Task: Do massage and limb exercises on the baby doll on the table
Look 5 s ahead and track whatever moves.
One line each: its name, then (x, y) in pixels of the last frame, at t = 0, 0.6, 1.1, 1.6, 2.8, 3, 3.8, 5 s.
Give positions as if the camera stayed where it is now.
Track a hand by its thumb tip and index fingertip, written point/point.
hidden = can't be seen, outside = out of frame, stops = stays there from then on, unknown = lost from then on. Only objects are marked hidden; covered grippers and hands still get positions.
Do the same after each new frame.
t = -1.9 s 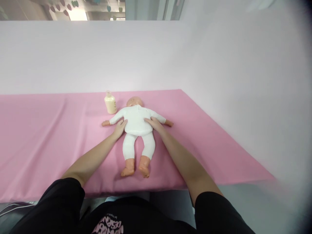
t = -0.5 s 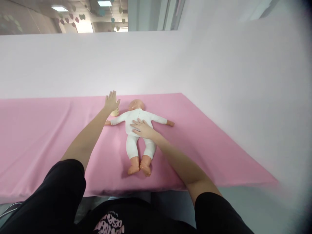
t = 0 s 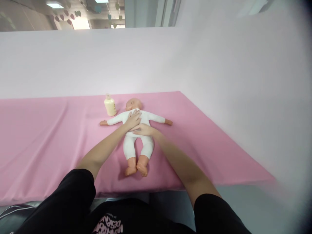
left hand: (140, 118)/(142, 113) (139, 131)/(143, 128) (134, 120)/(137, 118) (131, 120)/(132, 114) (132, 119)/(135, 115) (130, 117)/(131, 112) (129, 119)/(132, 114) (134, 120)/(130, 113)
right hand: (132, 131)/(129, 132) (131, 125)/(126, 124) (138, 119)/(141, 112) (131, 126)/(128, 119) (130, 135)/(127, 133) (137, 125)/(141, 137) (135, 120)/(132, 115) (139, 117)/(139, 112)

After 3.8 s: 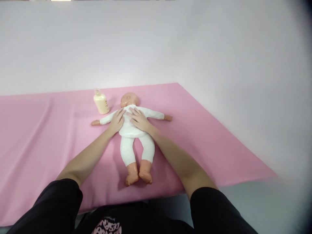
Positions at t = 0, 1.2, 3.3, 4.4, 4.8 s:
left hand: (124, 117)/(126, 111) (129, 118)/(124, 110) (135, 126)/(140, 122) (134, 124)/(139, 119) (136, 125)/(134, 113)
right hand: (130, 119)/(126, 112) (135, 114)/(134, 108) (127, 125)/(121, 117) (132, 125)/(138, 132) (137, 115)/(135, 122)

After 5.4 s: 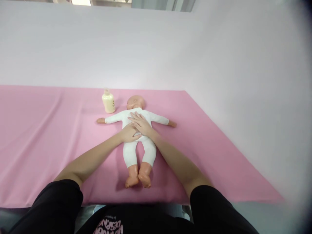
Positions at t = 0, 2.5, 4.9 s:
left hand: (142, 135)/(145, 131) (138, 123)/(139, 126) (137, 126)/(138, 121)
right hand: (133, 121)/(128, 117) (144, 123)/(141, 124) (145, 125)/(140, 124)

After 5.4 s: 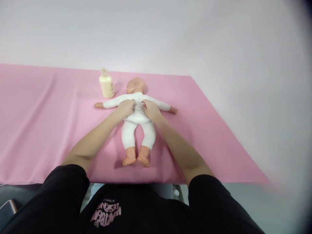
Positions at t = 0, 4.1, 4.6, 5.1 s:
right hand: (144, 106)/(141, 103) (147, 111)/(142, 109) (144, 106)/(142, 106) (144, 104)/(142, 100)

